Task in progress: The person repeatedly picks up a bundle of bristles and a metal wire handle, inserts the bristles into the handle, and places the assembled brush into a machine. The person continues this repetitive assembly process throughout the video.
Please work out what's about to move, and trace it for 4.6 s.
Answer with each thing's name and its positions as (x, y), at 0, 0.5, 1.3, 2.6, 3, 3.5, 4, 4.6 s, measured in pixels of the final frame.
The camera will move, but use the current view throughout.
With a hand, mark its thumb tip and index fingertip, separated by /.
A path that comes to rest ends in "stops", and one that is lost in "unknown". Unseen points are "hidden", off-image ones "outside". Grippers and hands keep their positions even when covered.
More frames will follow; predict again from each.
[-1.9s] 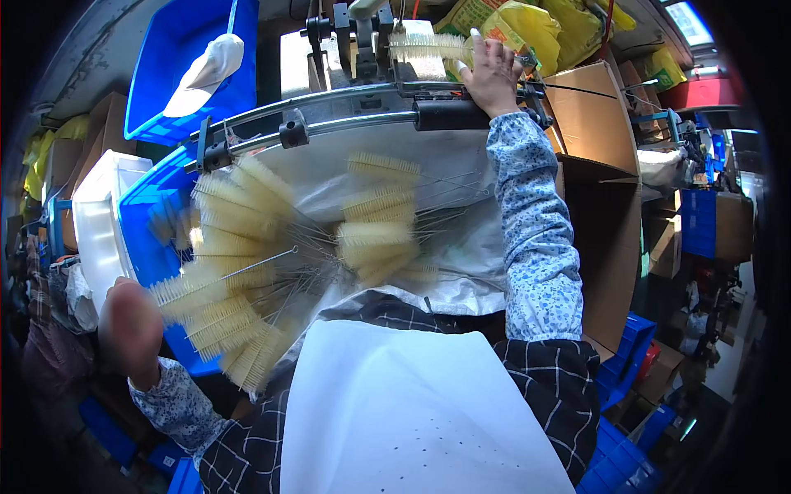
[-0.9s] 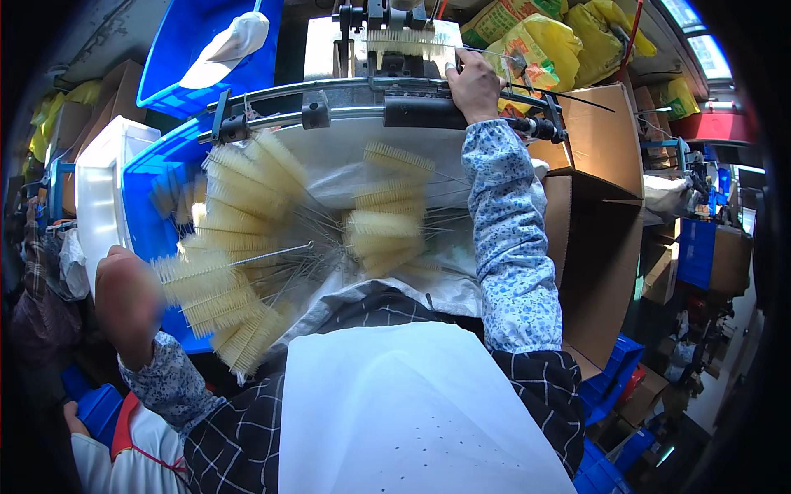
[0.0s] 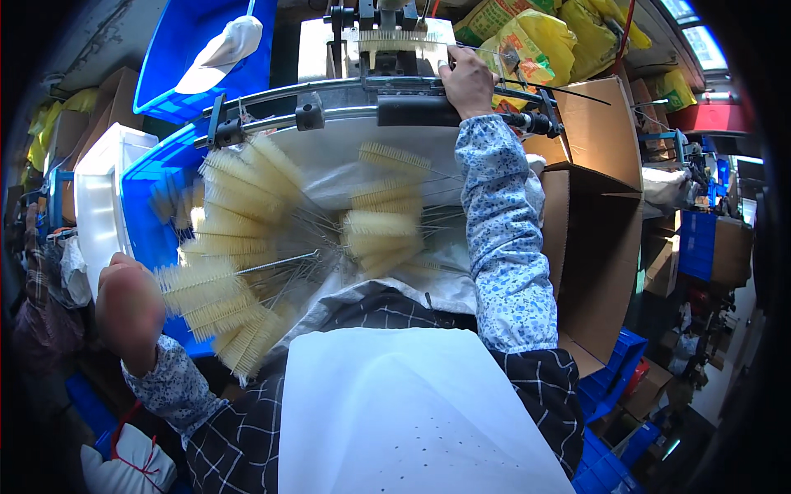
cream bottle brush with wire handle: (399, 41) (445, 47) hidden hidden hidden hidden hidden hidden
cream bottle brush with wire handle: (200, 283) (193, 276) (309, 214) (439, 55) (438, 52) (435, 44) (444, 44) (404, 40)
cream bottle brush with wire handle: hidden hidden hidden (236, 267) (210, 286) (217, 288) (217, 283) (209, 293)
sliding machine carriage with black grip: (417, 110) (459, 114) (465, 111) (465, 111) (465, 111) (465, 111) (461, 113) (421, 109)
left hand: (155, 308)/(135, 278) (140, 301)/(124, 269) (251, 221)/(256, 176) (202, 280)/(196, 258) (156, 302)/(151, 284) (164, 304)/(158, 282) (159, 302)/(153, 276) (148, 315)/(144, 287)
right hand: (443, 63)/(449, 50) (480, 69)/(486, 56) (487, 157)/(468, 116) (456, 62)/(453, 53) (449, 63)/(450, 54) (454, 49)/(442, 32) (480, 67)/(488, 49) (447, 61)/(453, 46)

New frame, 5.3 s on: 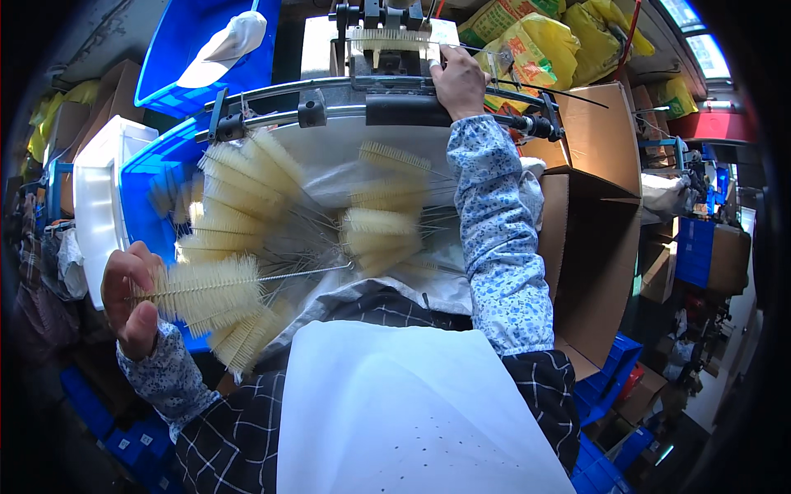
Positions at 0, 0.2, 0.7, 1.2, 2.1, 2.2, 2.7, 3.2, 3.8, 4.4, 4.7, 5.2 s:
cream bottle brush with wire handle: (391, 40) (430, 43) (499, 56) (469, 87) (390, 177) stops
cream bottle brush with wire handle: (210, 287) (205, 282) (202, 260) (344, 176) (437, 50) (434, 50) (431, 46) (446, 47) (405, 43) (363, 39) (410, 42) (454, 48)
cream bottle brush with wire handle: hidden hidden hidden hidden (247, 201) (226, 209) (210, 239) (206, 244) (168, 255) (205, 241) (191, 249) (238, 180)
sliding machine carriage with black grip: (405, 110) (445, 112) (462, 118) (462, 118) (462, 118) (462, 118) (462, 118) (461, 117) (419, 110) (371, 108) (425, 111) (465, 117)
left hand: (147, 310)/(143, 279) (137, 301)/(134, 278) (137, 278)/(128, 251) (285, 224)/(278, 166) (217, 209)/(217, 190) (190, 208)/(188, 189) (163, 239)/(155, 210) (155, 240)/(147, 214) (93, 251)/(103, 222) (125, 228)/(131, 208) (115, 236)/(122, 215) (151, 179)/(160, 147)
right hand: (434, 63)/(441, 48) (469, 67)/(475, 52) (547, 86)/(542, 76) (382, 172)/(370, 149) (450, 64)/(446, 54) (450, 65)/(445, 54) (449, 55)/(434, 42) (481, 72)/(490, 56) (445, 66)/(453, 49) (405, 60)/(412, 48) (451, 64)/(458, 50) (519, 67)/(516, 58)

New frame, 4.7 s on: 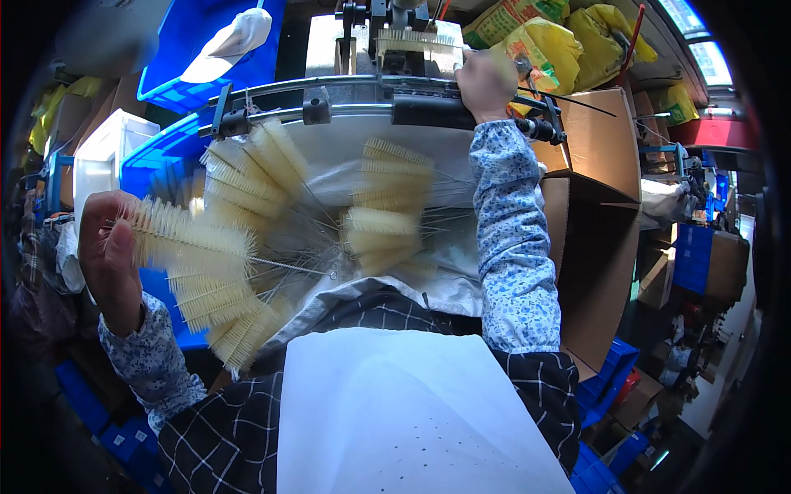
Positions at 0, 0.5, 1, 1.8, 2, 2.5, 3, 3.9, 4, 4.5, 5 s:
cream bottle brush with wire handle: (418, 42) (462, 49) (443, 88) (389, 204) (389, 204) (389, 204) (389, 204) (389, 204) (389, 204) (389, 204) hidden
cream bottle brush with wire handle: (194, 241) (246, 171) (365, 176) (438, 52) (435, 48) (457, 50) (428, 45) (379, 37) (393, 38) (460, 48) (432, 93)
cream bottle brush with wire handle: hidden hidden hidden (247, 212) (236, 205) (215, 204) (202, 209) (218, 208) (211, 210) (227, 167) (386, 142)
sliding machine carriage with black grip: (431, 111) (471, 118) (471, 118) (471, 118) (471, 118) (470, 117) (442, 113) (392, 106) (408, 108) (469, 115) (469, 115)
left hand: (117, 225)/(125, 205) (156, 168)/(167, 137) (334, 174)/(332, 155) (221, 215)/(224, 191) (202, 205)/(206, 183) (168, 210)/(167, 177) (156, 220)/(152, 186) (162, 217)/(156, 182) (156, 220)/(150, 186) (153, 173)/(153, 141) (332, 132)/(334, 110)
right hand: (458, 66)/(465, 52) (525, 71)/(523, 62) (381, 185)/(369, 161) (453, 64)/(446, 51) (450, 55)/(440, 43) (491, 74)/(501, 57) (470, 69)/(476, 53) (426, 58)/(431, 49) (440, 63)/(446, 51) (519, 64)/(520, 56) (479, 136)/(464, 112)

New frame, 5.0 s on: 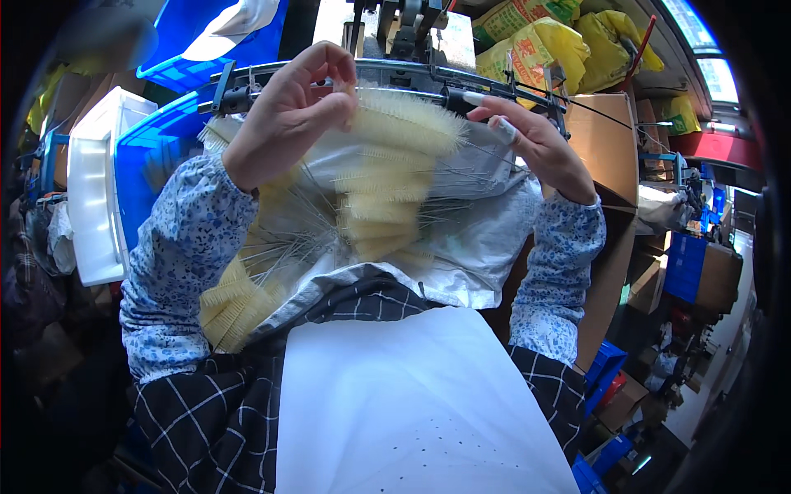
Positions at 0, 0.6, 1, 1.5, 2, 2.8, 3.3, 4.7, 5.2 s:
cream bottle brush with wire handle: (447, 83) (384, 178) (384, 178) (384, 178) (384, 178) (384, 178) (384, 178) hidden hidden
cream bottle brush with wire handle: (405, 122) (454, 46) (453, 46) (463, 40) (451, 37) (376, 26) (468, 40) (397, 177) (397, 177)
cream bottle brush with wire handle: hidden (285, 152) (270, 151) (231, 155) (205, 144) (184, 152) (180, 144) (454, 48) (453, 46)
cream bottle brush with wire handle: hidden hidden hidden hidden hidden hidden hidden (227, 204) (210, 206)
sliding machine carriage with black grip: (484, 105) (484, 105) (484, 105) (484, 105) (464, 106) (382, 92) (477, 108) stops
left hand: (350, 107)/(353, 85) (287, 139)/(288, 119) (242, 142)/(254, 120) (181, 155)/(193, 111) (146, 147)/(155, 99) (121, 155)/(126, 104) (113, 156)/(115, 108) (206, 217)/(203, 190) (183, 209)/(187, 187)
right hand: (496, 128)/(481, 104) (468, 57)/(469, 46) (469, 57)/(465, 44) (487, 56)/(494, 36) (489, 67)/(498, 52) (423, 51)/(433, 35) (506, 65)/(510, 55) (480, 63)/(473, 49) (479, 61)/(471, 46)

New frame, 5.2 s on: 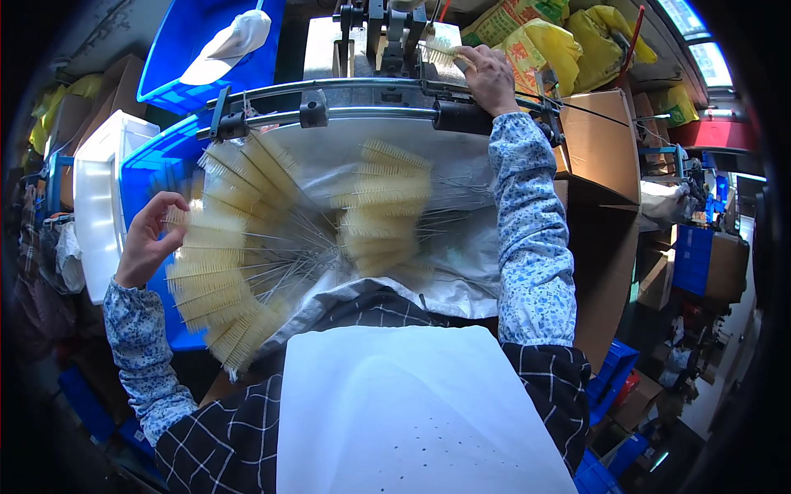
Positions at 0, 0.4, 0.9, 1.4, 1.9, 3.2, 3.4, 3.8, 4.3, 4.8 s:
cream bottle brush with wire handle: (440, 53) (439, 49) (455, 50) (426, 45) (363, 38) hidden hidden (397, 163) stops
cream bottle brush with wire handle: (210, 230) (204, 228) (169, 201) (171, 200) (181, 195) (358, 140) (375, 161) (447, 53) (442, 49) (460, 49)
cream bottle brush with wire handle: hidden hidden hidden hidden hidden hidden hidden (214, 251) (208, 235) (173, 215)
sliding machine carriage with black grip: (470, 117) (470, 117) (469, 118) (442, 115) (371, 106) (474, 115) stops
left hand: (184, 233)/(186, 212) (176, 237)/(177, 207) (118, 214)/(114, 181) (120, 217)/(109, 174) (125, 210)/(114, 163) (282, 136)/(284, 124) (348, 161)/(341, 137) (198, 260)/(192, 237) (181, 242)/(177, 216) (120, 218)/(124, 186)
right hand: (465, 66)/(456, 51) (457, 60)/(449, 48) (491, 76)/(504, 58) (470, 66)/(475, 53) (412, 58)/(422, 42) (501, 135)/(495, 105) (389, 172)/(381, 150) (468, 69)/(460, 55) (459, 58)/(450, 47) (493, 76)/(506, 55)

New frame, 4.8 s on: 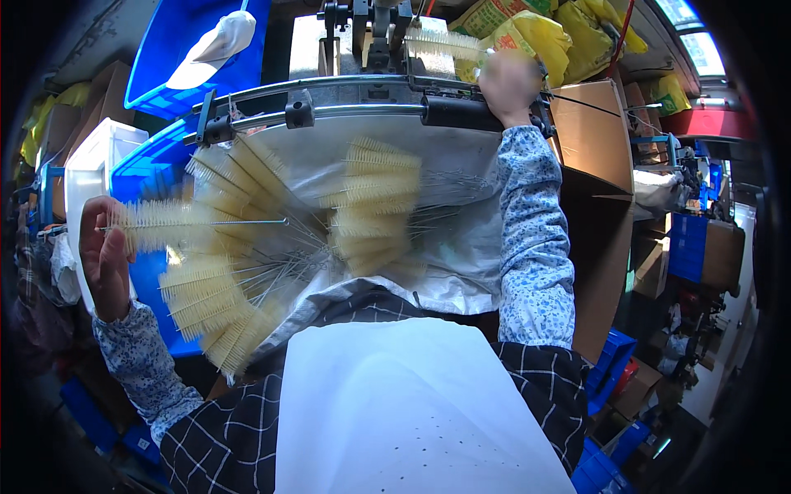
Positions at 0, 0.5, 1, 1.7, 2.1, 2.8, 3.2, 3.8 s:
cream bottle brush with wire handle: (445, 44) (414, 40) (356, 34) (451, 42) (434, 103) (382, 182) stops
cream bottle brush with wire handle: (163, 225) (156, 231) (170, 220) (164, 210) (277, 190) (430, 52) (426, 49) (445, 46)
cream bottle brush with wire handle: hidden hidden hidden hidden hidden (205, 280) (200, 280) (184, 248)
sliding machine carriage with black grip: (460, 112) (428, 108) (366, 101) (458, 114) stops
left hand: (113, 230)/(115, 198) (99, 248)/(100, 210) (102, 231)/(106, 195) (93, 216)/(98, 181) (212, 176)/(225, 144) (188, 296)/(181, 267) (181, 294)/(174, 275) (124, 263)/(117, 249)
right hand: (479, 71)/(492, 49) (453, 63)/(461, 46) (400, 55)/(411, 36) (496, 60)/(497, 48) (519, 128)/(508, 103) (444, 61)/(439, 52) (440, 57)/(434, 46) (479, 69)/(492, 43)

